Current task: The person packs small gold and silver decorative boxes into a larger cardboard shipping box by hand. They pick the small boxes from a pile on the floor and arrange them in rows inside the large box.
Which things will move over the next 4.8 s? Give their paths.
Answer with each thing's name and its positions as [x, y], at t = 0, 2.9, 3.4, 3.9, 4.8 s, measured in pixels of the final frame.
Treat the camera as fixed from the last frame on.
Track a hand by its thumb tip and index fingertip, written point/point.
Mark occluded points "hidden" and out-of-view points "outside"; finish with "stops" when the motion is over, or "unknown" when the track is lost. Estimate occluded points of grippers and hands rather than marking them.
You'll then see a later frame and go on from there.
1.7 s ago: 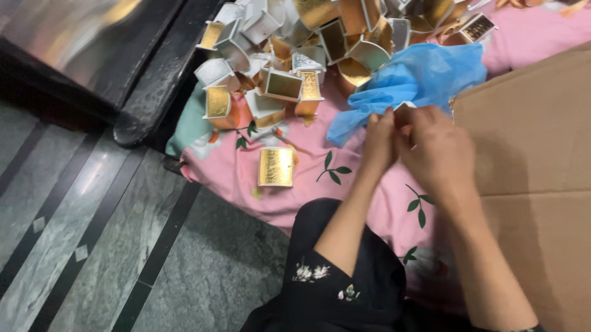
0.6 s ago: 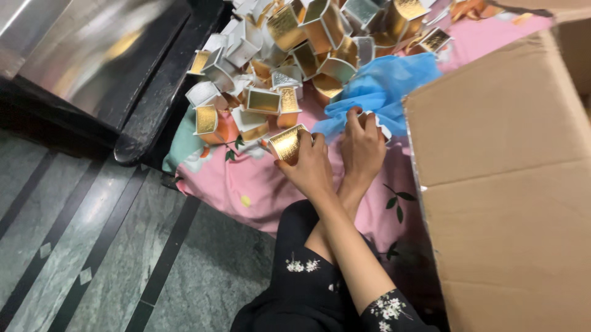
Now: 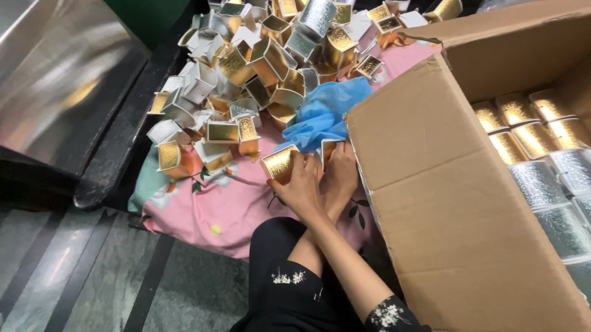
small gold box: [281, 164] [582, 270] [557, 210] [465, 110] [460, 117]
small gold box with white base: [331, 150] [331, 163] stops
large cardboard box with flaps: [513, 175] [512, 188] [590, 227] [566, 211] [563, 214]
left hand: [367, 159]/[356, 140] [435, 250]/[426, 237] [464, 227]/[451, 185] [441, 169]/[455, 140] [435, 166]/[450, 136]
right hand: [270, 182]/[295, 151] [516, 282]/outside [549, 238]/outside [449, 108]/[493, 108] [468, 137]/[496, 118]

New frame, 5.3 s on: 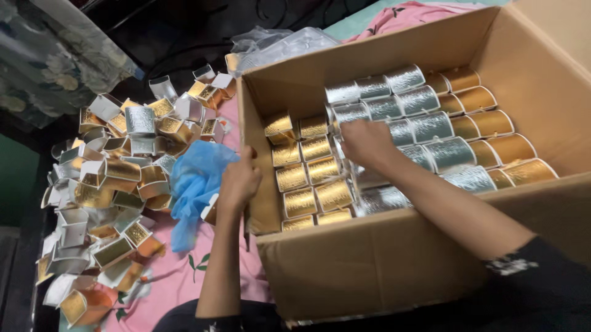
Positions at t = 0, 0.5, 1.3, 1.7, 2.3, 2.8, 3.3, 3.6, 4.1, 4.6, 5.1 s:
small gold box with ribbon: [211, 129] [211, 129] [211, 129] [211, 129] [215, 128] [212, 122] [293, 89] [319, 118] [331, 121] [317, 126] [317, 117]
large cardboard box with flaps: [406, 152] [408, 152] [397, 151] [366, 152] [328, 129] [332, 130] [389, 156] [398, 150] stops
left hand: [257, 168]/[253, 152] [248, 173]/[248, 159] [254, 177]/[252, 163] [277, 174]/[267, 158] [287, 185]/[269, 153] [284, 177]/[260, 154] [266, 182]/[242, 154] [267, 178]/[240, 148] [318, 138]/[322, 101] [305, 129]/[303, 124] [305, 127]/[300, 112]
right hand: [348, 141]/[351, 138] [348, 107]/[354, 105] [353, 124]/[368, 120] [321, 125]/[327, 115] [219, 137]/[208, 115] [216, 129]/[203, 105] [305, 107]/[290, 58] [336, 131]/[310, 84] [344, 116]/[326, 65] [340, 98]/[338, 48] [339, 105]/[331, 61]

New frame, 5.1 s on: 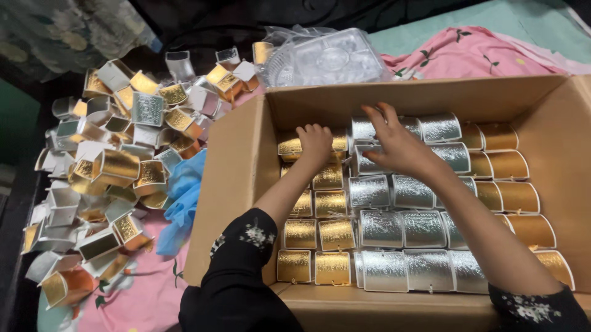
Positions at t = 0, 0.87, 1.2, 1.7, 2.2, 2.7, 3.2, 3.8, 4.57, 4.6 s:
small gold box with ribbon: [336, 143] [341, 145] [341, 145] [337, 145] [343, 138] [343, 134] [345, 130] [345, 138] [328, 145] [329, 146]
left hand: [321, 151]/[319, 134] [338, 157]/[335, 159] [327, 149]/[331, 145] [327, 153]/[331, 142] [339, 151]/[338, 130] [342, 147]/[344, 124] [343, 147]/[353, 118] [338, 152]/[349, 122] [323, 147]/[335, 130] [319, 147]/[333, 130]
right hand: [364, 156]/[367, 104] [366, 158]/[363, 141] [356, 166]/[359, 161] [342, 152]/[347, 143] [356, 148]/[362, 144] [362, 147]/[362, 145] [362, 137]/[362, 131] [351, 144]/[345, 131] [360, 151]/[355, 137] [362, 149]/[358, 135]

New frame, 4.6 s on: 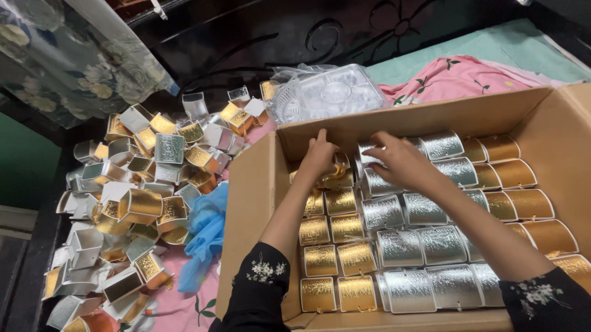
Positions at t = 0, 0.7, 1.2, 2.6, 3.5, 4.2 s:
small gold box with curved lid: [268, 89] [268, 89] [268, 89] [277, 104] [223, 141] [237, 181]
left hand: [328, 170]/[340, 153] [334, 178]/[337, 167] [312, 171]/[306, 157] [268, 190]/[243, 168] [270, 204]/[251, 186] [254, 187]/[242, 178]
right hand: [371, 169]/[365, 156] [380, 174]/[376, 155] [382, 182]/[374, 163] [264, 107]/[281, 104] [219, 139]/[225, 134] [236, 171]/[238, 169]

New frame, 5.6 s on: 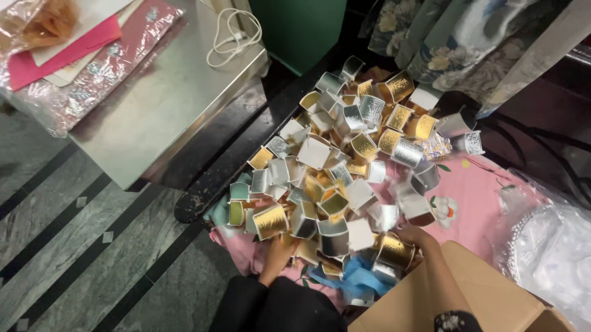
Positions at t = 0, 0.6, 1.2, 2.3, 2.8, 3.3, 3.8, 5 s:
large cardboard box with flaps: [480, 300] [480, 300] outside outside outside outside outside outside
small gold box with curved lid: [394, 251] [392, 270] hidden hidden hidden hidden hidden hidden
left hand: [302, 242]/[295, 243] [302, 243]/[293, 229] [297, 308]/[285, 293] outside outside [310, 311]/[312, 298] outside [339, 278]/[342, 267]
right hand: [391, 228]/[389, 226] [389, 253]/[394, 255] outside outside outside outside outside outside

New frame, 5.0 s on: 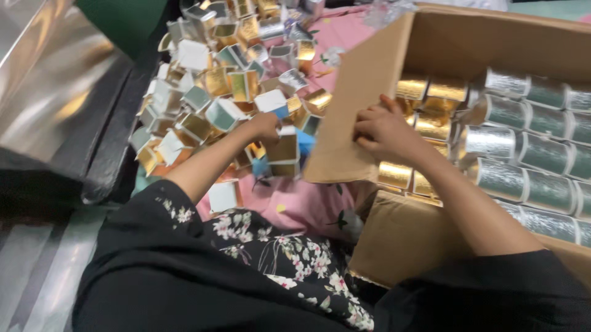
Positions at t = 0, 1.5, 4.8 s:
large cardboard box with flaps: [489, 152] [400, 143] [344, 177]
gold embossed box: [283, 151] [321, 124] hidden
small gold box with white rim: [224, 196] [224, 196] [161, 231]
left hand: [272, 137]/[271, 130] [301, 123]/[302, 125] [200, 237]/[202, 232]
right hand: [359, 142]/[357, 140] [339, 157]/[341, 138] [320, 159]/[324, 149]

